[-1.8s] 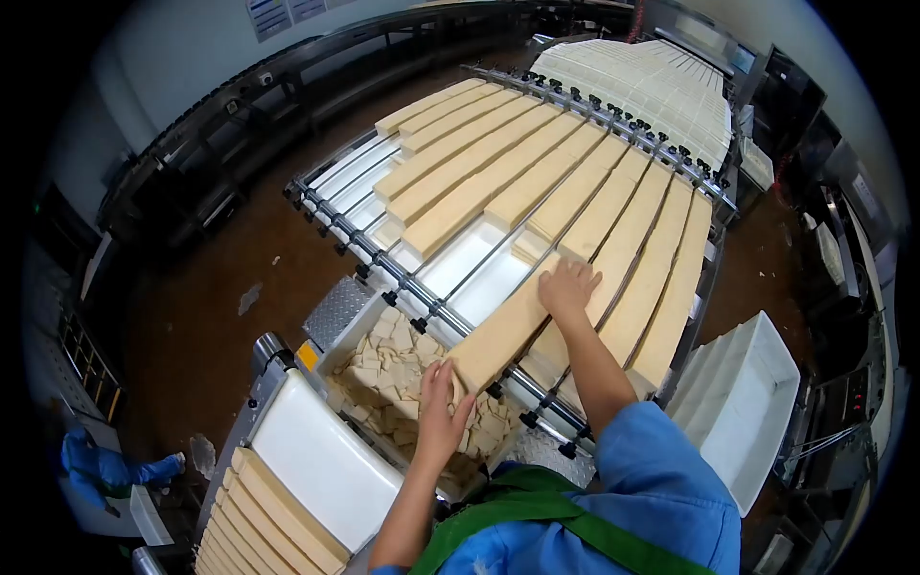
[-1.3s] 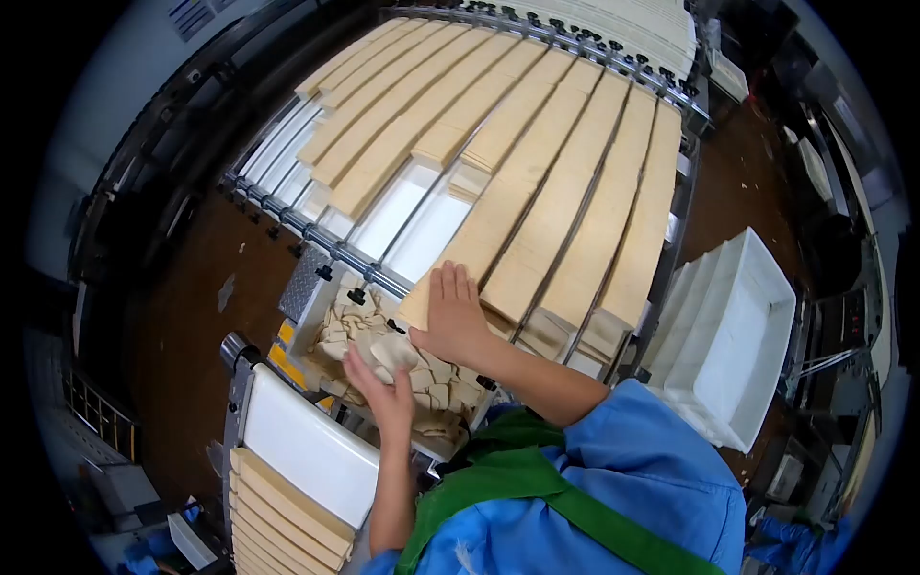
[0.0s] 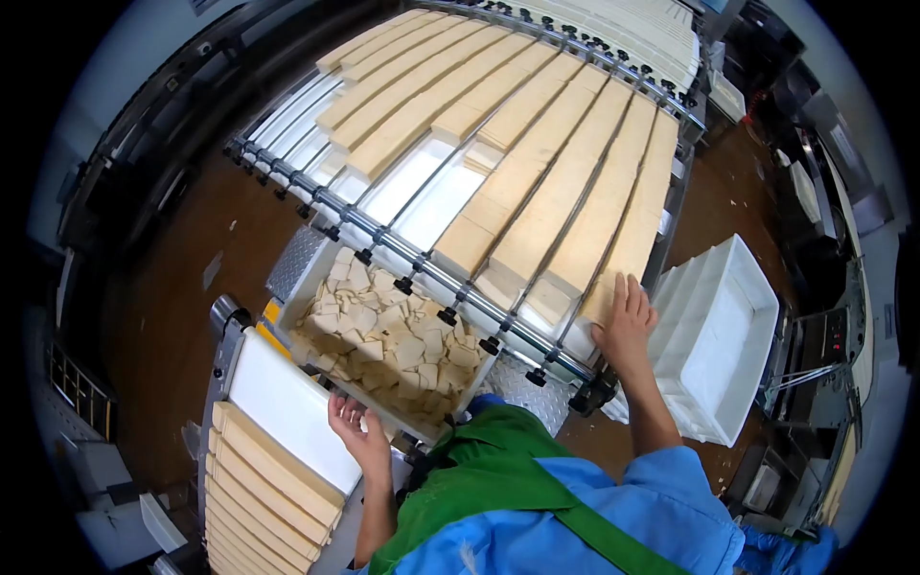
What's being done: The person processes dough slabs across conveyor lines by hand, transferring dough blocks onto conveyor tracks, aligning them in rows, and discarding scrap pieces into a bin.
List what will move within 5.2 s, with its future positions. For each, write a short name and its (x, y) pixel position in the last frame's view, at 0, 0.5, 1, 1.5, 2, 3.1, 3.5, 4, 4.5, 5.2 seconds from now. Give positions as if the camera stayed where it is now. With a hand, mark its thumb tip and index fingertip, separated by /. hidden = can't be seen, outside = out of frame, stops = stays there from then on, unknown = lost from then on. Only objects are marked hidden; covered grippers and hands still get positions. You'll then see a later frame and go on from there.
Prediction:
long dough slab: (280, 457) (280, 457) (278, 431) (287, 393) (332, 245) (421, 129) stops
long dough slab: (273, 482) (273, 482) (273, 482) (273, 482) (273, 482) (273, 482) (273, 482) (278, 425) (285, 404) (382, 237)
left hand: (367, 413)/(331, 395) (336, 498)/(313, 520) (336, 482)/(313, 497) (336, 461)/(297, 463) (306, 330)/(261, 314) (299, 386)/(268, 388) (334, 478)/(304, 495) (334, 472)/(309, 491) (334, 463)/(300, 473) (353, 320)/(310, 289)
right hand: (597, 328)/(620, 280) (436, 308)/(425, 266) (223, 423)/(208, 393) (242, 378)/(234, 336) (353, 167)/(392, 147) (325, 165)/(344, 126) (333, 167)/(356, 130) (218, 415)/(204, 385) (235, 382)/(228, 342) (434, 157)/(459, 156)

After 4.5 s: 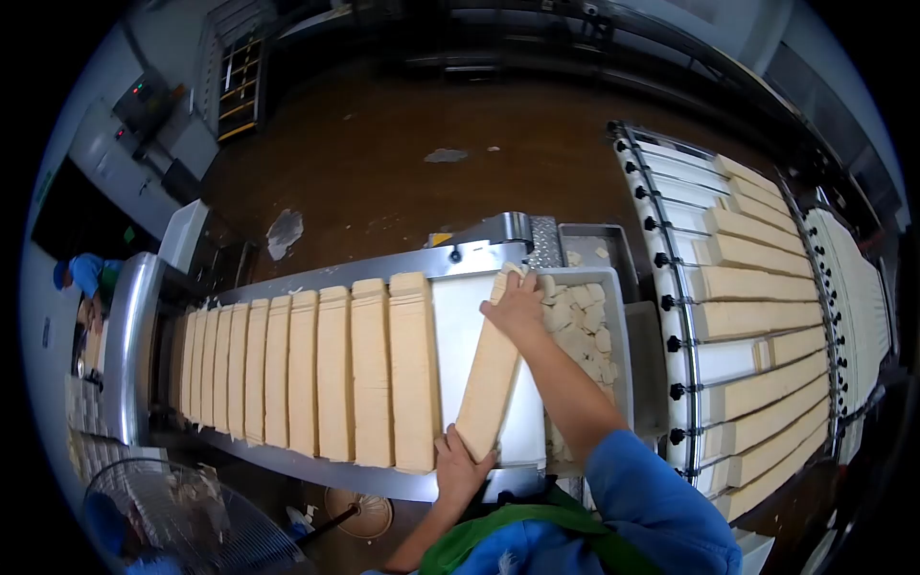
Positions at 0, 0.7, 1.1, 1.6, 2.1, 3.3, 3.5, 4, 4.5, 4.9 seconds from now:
long dough slab: (490, 367) (693, 366) (718, 359) (733, 359) (756, 355) (739, 355) stops
long dough slab: hidden hidden hidden (496, 377) (496, 377) (354, 361) (356, 370) (460, 371) (653, 242) (702, 186)
left hand: (493, 454)/(448, 428) (664, 401)/(674, 359) (692, 386)/(706, 348) (699, 387)/(714, 351) (684, 380)/(698, 349) (387, 431)/(380, 409) (388, 462)/(353, 437) (441, 450)/(403, 423) (587, 294)/(579, 243) (666, 204)/(672, 161)
right hand: (484, 308)/(512, 277) (749, 350)/(750, 359) (761, 342)/(761, 352) (765, 348)/(767, 351) (703, 362)/(719, 336) (366, 313)/(384, 285) (355, 315)/(367, 284) (451, 312)/(476, 280) (678, 213)/(700, 219) (725, 177)/(734, 192)

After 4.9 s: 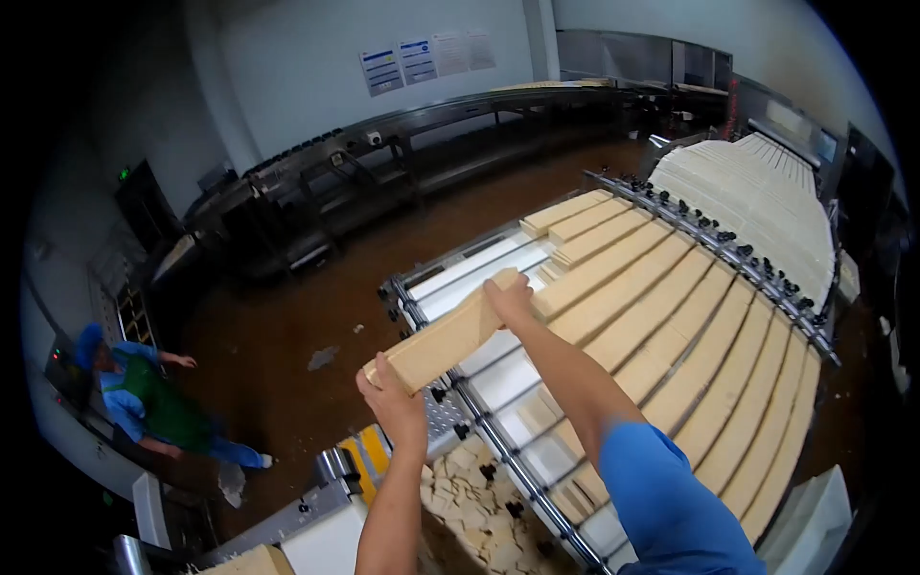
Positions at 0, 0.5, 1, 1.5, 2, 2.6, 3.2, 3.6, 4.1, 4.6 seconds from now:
long dough slab: (446, 335) (476, 309) (492, 301) (503, 296) stops
left hand: (412, 390)/(378, 354) (430, 342)/(420, 313) (453, 336)/(455, 312) (430, 382)/(415, 360) outside outside outside outside outside outside
right hand: (485, 284)/(517, 280) (524, 271)/(536, 272) (533, 274)/(546, 265) (573, 449)/(567, 428) outside outside (264, 572)/(261, 548) (303, 558)/(319, 533) outside/(601, 565) (680, 564)/(687, 553)

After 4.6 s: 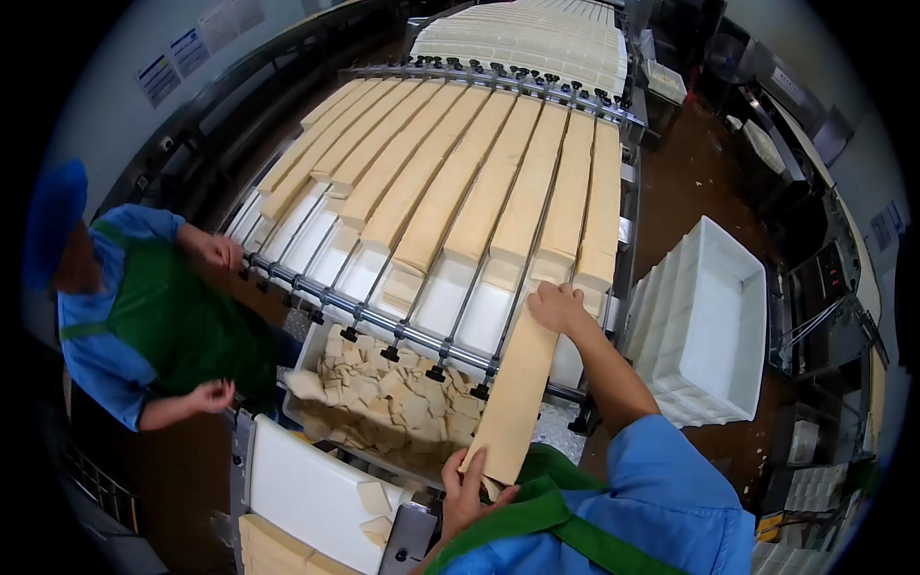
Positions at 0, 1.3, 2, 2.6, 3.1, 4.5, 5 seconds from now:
long dough slab: (517, 388) (537, 287) stops
long dough slab: hidden hidden (285, 572) outside (293, 529) (472, 317) (439, 279)
left hand: (518, 493)/(483, 452) (434, 313)/(401, 292) (343, 525)/(319, 536) outside (354, 559)/(325, 561) (450, 419)/(423, 384) (419, 364)/(397, 324)
right hand: (534, 300)/(543, 295) (451, 274)/(457, 251) (345, 428)/(326, 406) (258, 542)/(242, 524) (264, 482)/(257, 447) (451, 355)/(464, 323) (423, 290)/(420, 280)

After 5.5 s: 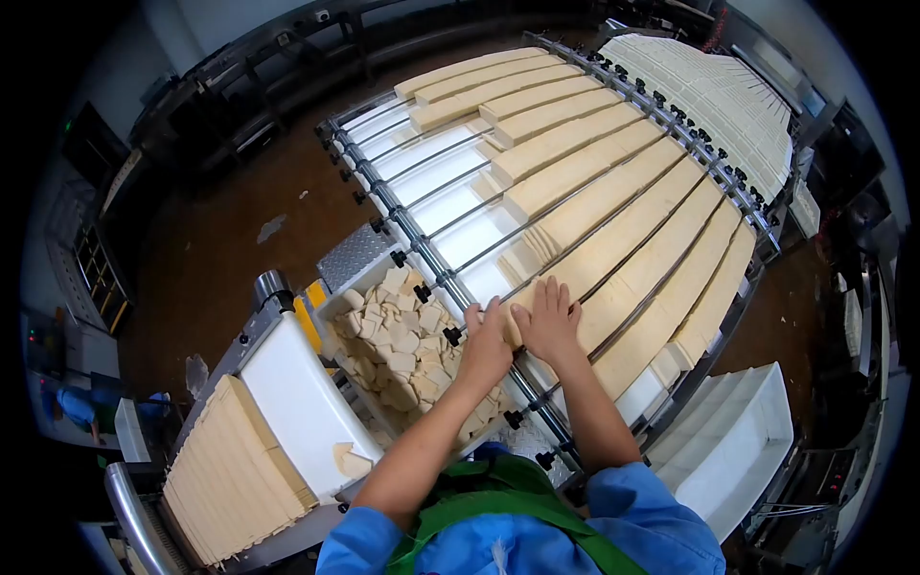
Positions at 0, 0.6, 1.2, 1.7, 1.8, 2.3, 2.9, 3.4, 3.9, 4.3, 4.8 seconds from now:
long dough slab: (561, 283) (587, 270) (587, 270) (587, 270) (587, 270) (587, 270) hidden hidden hidden hidden hidden
long dough slab: (270, 443) (270, 443) (268, 444) (295, 396) (299, 381) (364, 174) (406, 152) (439, 136) stops
long dough slab: hidden hidden (275, 448) (275, 448) (275, 448) (275, 448) (275, 448) (275, 448) (293, 432) (298, 428) (318, 371)
left hand: (499, 346)/(498, 302) (344, 437)/(308, 429) (313, 492)/(282, 495) (325, 455)/(293, 457) (318, 444)/(285, 440) (330, 222)/(296, 188) (359, 182)/(353, 156) (340, 239)/(315, 217) (323, 489)/(289, 503) (322, 484)/(290, 491) (319, 436)/(279, 429)
right hand: (518, 307)/(545, 283) (356, 362)/(357, 322) (229, 407)/(227, 380) (269, 357)/(285, 315) (280, 335)/(301, 298) (409, 122)/(439, 121) (458, 117)/(470, 120) (385, 181)/(398, 157) (262, 374)/(252, 346) (235, 400)/(236, 371) (292, 316)/(313, 280)

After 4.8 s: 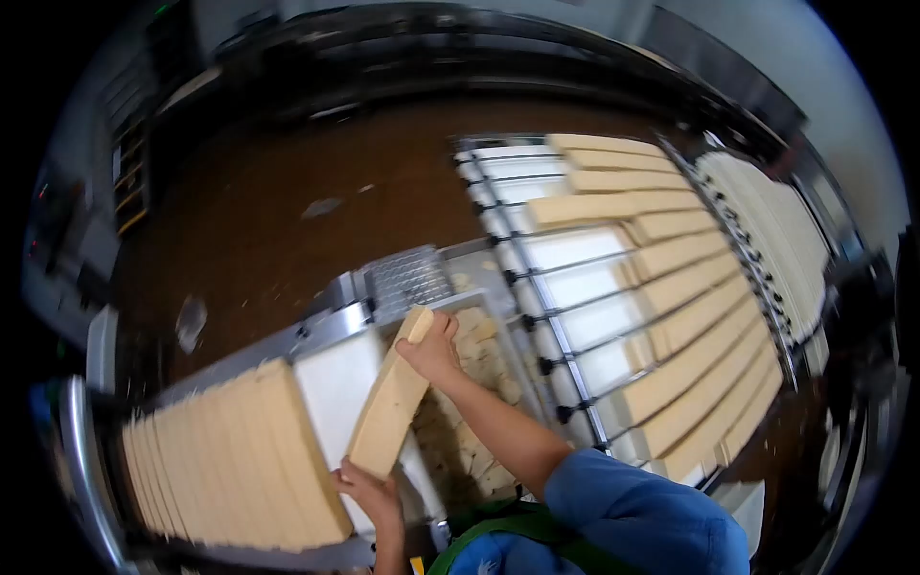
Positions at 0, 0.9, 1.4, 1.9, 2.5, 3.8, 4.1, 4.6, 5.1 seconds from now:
long dough slab: (392, 400) (572, 242) (595, 241) stops
long dough slab: (305, 453) (305, 453) (305, 453) (333, 446) (387, 419) (582, 282) (581, 279) (627, 273) (627, 273)
left hand: (388, 472)/(344, 456) (533, 262)/(534, 237) (422, 409)/(385, 390) (378, 521)/(330, 521) (396, 486)/(349, 471) (548, 311)/(544, 278) (549, 309)/(544, 276) (524, 314)/(519, 286) (440, 507)/(430, 485)
right hand: (403, 340)/(436, 310) (610, 225)/(628, 228) (461, 321)/(468, 286) (282, 394)/(286, 358) (385, 365)/(421, 333) (636, 237)/(660, 242) (638, 230)/(656, 240) (544, 290)/(539, 271) (538, 288)/(541, 283)

